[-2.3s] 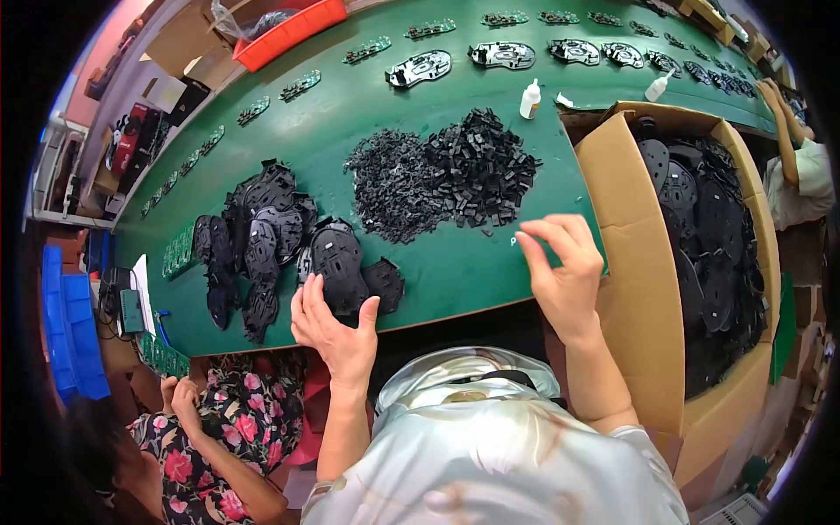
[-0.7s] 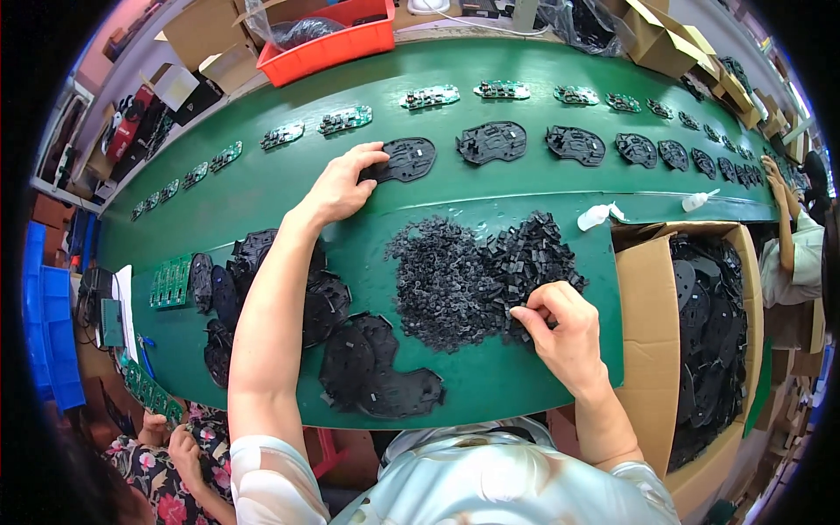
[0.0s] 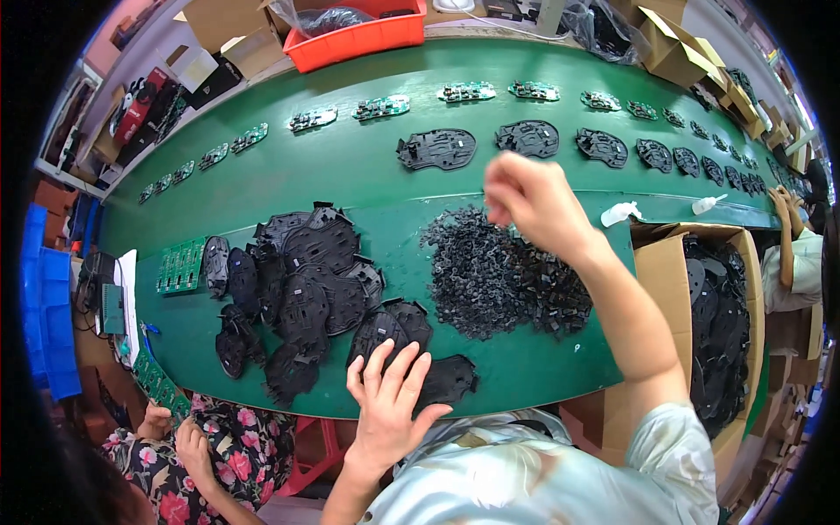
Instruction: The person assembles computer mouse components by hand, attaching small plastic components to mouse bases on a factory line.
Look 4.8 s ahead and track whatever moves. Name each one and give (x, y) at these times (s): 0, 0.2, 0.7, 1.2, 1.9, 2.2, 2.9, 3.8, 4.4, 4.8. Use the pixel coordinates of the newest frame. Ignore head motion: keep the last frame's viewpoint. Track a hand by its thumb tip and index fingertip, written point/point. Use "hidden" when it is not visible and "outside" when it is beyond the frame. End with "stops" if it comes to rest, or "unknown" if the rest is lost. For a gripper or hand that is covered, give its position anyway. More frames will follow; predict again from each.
black plastic mouse base: (437, 150) (437, 150) (437, 150) (449, 149) (469, 142) stops
small black plastic component: hidden hidden hidden hidden hidden hidden (455, 202) (448, 181) (441, 161) (477, 137)
left hand: (447, 408)/(427, 358) (445, 403)/(424, 359) (442, 409)/(427, 362) (441, 409)/(433, 358) (430, 409)/(419, 363) (430, 409)/(423, 360) (421, 403)/(410, 362) (387, 349)/(378, 321) (440, 171)/(438, 162) (473, 142)/(469, 135)
right hand: (491, 187)/(490, 189) (460, 138)/(462, 135) (446, 135)/(453, 128) (446, 137)/(454, 116) (554, 128)/(557, 122) (571, 242)/(573, 233) (461, 202)/(456, 195) (438, 222)/(430, 217) (450, 163)/(441, 156) (488, 136)/(480, 133)

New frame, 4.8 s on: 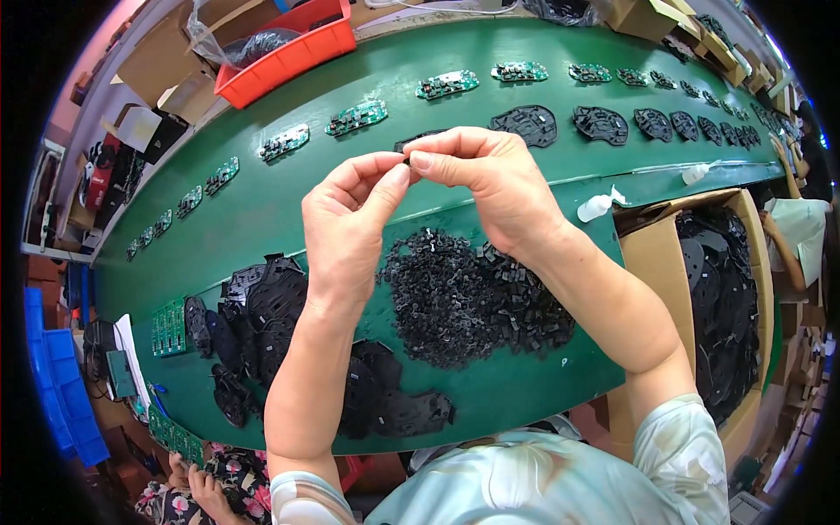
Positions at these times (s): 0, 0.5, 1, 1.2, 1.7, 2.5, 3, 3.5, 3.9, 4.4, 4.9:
black plastic mouse base: (420, 139) (420, 139) (435, 157) (439, 157) (448, 158) (452, 154) (456, 166) stops
black plastic mouse base: (358, 398) (358, 398) (358, 398) (358, 398) (358, 398) (358, 398) (358, 398) (358, 398) (352, 396) (341, 411) (327, 192)
left hand: (402, 166)/(399, 156) (433, 132)/(429, 129) (445, 132)/(438, 130) (446, 135)/(442, 131) (446, 133)/(443, 131) (461, 131)/(440, 118) (313, 346)/(302, 339) (386, 427)/(336, 402) (379, 426)/(335, 407) (357, 439)/(318, 421) (310, 217)/(293, 185)
right hand: (417, 156)/(410, 152) (459, 110)/(457, 103) (473, 132)/(464, 127) (475, 131)/(467, 129) (465, 131)/(473, 131) (469, 127)/(477, 130) (467, 108)/(479, 110) (400, 329)/(398, 311) (444, 388)/(440, 371) (482, 350)/(486, 332) (513, 305)/(522, 290)

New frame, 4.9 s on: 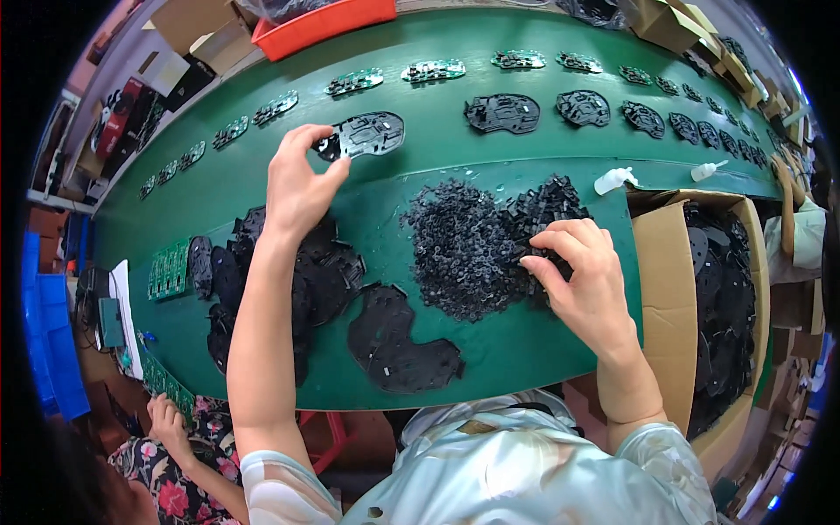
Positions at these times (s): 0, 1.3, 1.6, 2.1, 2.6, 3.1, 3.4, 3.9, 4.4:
black plastic mouse base: (361, 135) (385, 133) (385, 133) (385, 133) (385, 133) (385, 133) (400, 132) (407, 131) (416, 127)
black plastic mouse base: (420, 365) (420, 365) (420, 365) (420, 365) (420, 365) (436, 361) (432, 368) (308, 210) (318, 110)
left hand: (339, 159)/(326, 128) (433, 378)/(417, 336) (441, 381)/(424, 344) (453, 397)/(436, 350) (455, 395)/(439, 356) (456, 396)/(442, 358) (457, 400)/(436, 364) (346, 242)/(299, 176) (342, 117)/(305, 92)
right hand: (531, 259)/(541, 244) (526, 186)/(524, 179) (525, 198)/(526, 187) (519, 173)/(519, 166) (415, 111)/(416, 110) (404, 117)/(407, 112) (410, 117)/(417, 109) (422, 100)/(420, 104) (471, 149)/(475, 145)

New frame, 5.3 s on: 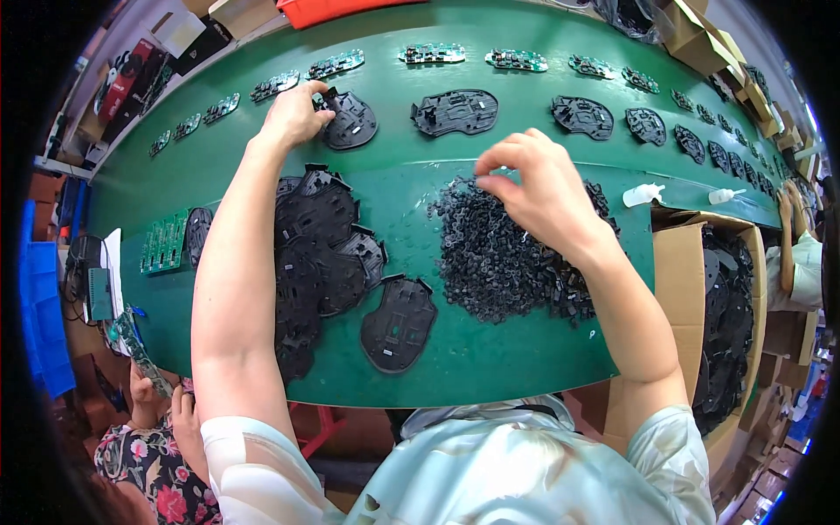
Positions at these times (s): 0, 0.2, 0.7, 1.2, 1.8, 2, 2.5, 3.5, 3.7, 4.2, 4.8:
black plastic mouse base: (345, 119) (352, 119) (356, 124) (367, 125) (367, 125) (367, 125) (367, 125) (367, 125) (375, 125) (387, 124) (397, 123)
black plastic mouse base: (398, 323) (398, 323) (398, 323) (398, 323) (398, 323) (404, 322) (402, 345) (288, 131) (290, 127) (322, 133) (323, 129)
left hand: (330, 117)/(325, 92) (328, 119)/(318, 99) (332, 134)/(308, 124) (308, 147)/(286, 140) (408, 378)/(386, 343) (408, 371)/(387, 340) (403, 395)/(380, 361) (274, 162)/(273, 136) (289, 160)/(279, 142) (325, 120)/(302, 136) (296, 144)/(299, 117)
right hand: (488, 179)/(487, 170) (467, 175)/(463, 167) (471, 178)/(464, 175) (550, 128)/(546, 119) (550, 198)/(550, 183) (547, 205)/(544, 195) (560, 174)/(547, 164) (397, 103)/(393, 103) (401, 101)/(400, 98) (402, 107)/(404, 88) (446, 93)/(450, 92)

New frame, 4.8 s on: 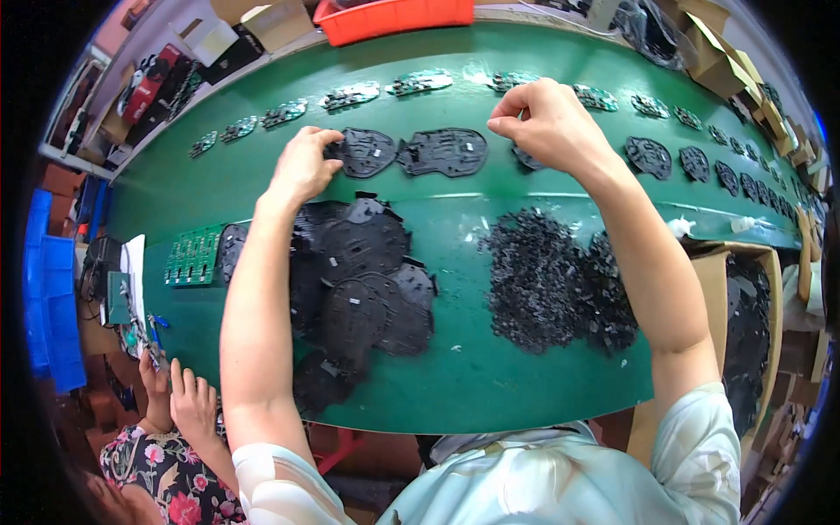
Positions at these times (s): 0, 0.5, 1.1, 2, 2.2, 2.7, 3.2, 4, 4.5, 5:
black plastic mouse base: (362, 152) (349, 156) (361, 157) (361, 157) (361, 157) (375, 150) (385, 148) (399, 146) stops
black plastic mouse base: (352, 319) (352, 319) (352, 319) (358, 310) (359, 308) (356, 315) (356, 322) (346, 329) (347, 333) (337, 334)
left hand: (335, 165)/(338, 137) (320, 161)/(315, 136) (399, 358)/(385, 332) (421, 346)/(407, 320) (428, 346)/(412, 327) (412, 362)/(381, 343) (403, 367)/(346, 343) (380, 365)/(320, 337) (377, 366)/(312, 335) (361, 368)/(298, 339)
right hand: (496, 126)/(498, 124) (614, 193)/(613, 184) (585, 232)/(594, 224) (486, 159)/(483, 159) (409, 136)/(414, 131) (389, 126)/(392, 119) (383, 132)/(393, 113) (405, 115)/(412, 112) (505, 226)/(512, 214) (425, 343)/(417, 306)

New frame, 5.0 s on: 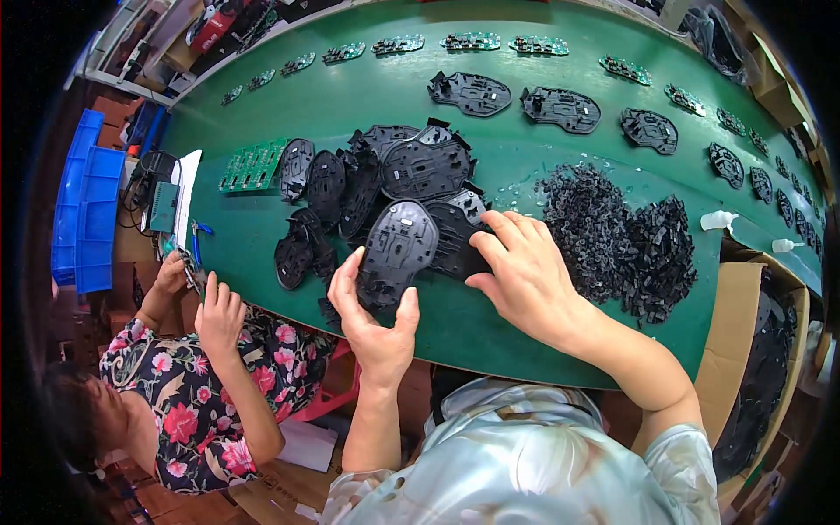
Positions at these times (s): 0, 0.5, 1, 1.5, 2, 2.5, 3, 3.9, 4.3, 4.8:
black plastic mouse base: (396, 252) (352, 251) (351, 269) (365, 279) (356, 103) (385, 79) (398, 79) (452, 73) stops
black plastic mouse base: (454, 243) (440, 243) (441, 269) (476, 325) (516, 341) (520, 334) (520, 334) (507, 321) (501, 321) (497, 321)
left hand: (409, 293)/(353, 253) (373, 286)/(311, 257) (388, 300)/(317, 276) (397, 303)/(326, 286) (347, 134)/(316, 79) (359, 107)/(362, 65) (357, 100)/(377, 60) (474, 331)/(465, 310) (468, 329)/(468, 313) (462, 326)/(465, 316)
right hand: (480, 279)/(481, 239) (485, 265)/(483, 238) (491, 274)/(487, 254) (515, 310)/(506, 297) (546, 330)/(544, 309) (609, 314)/(618, 294) (659, 285)/(669, 266) (683, 217)/(682, 212) (661, 244)/(668, 229) (637, 218)/(635, 210)

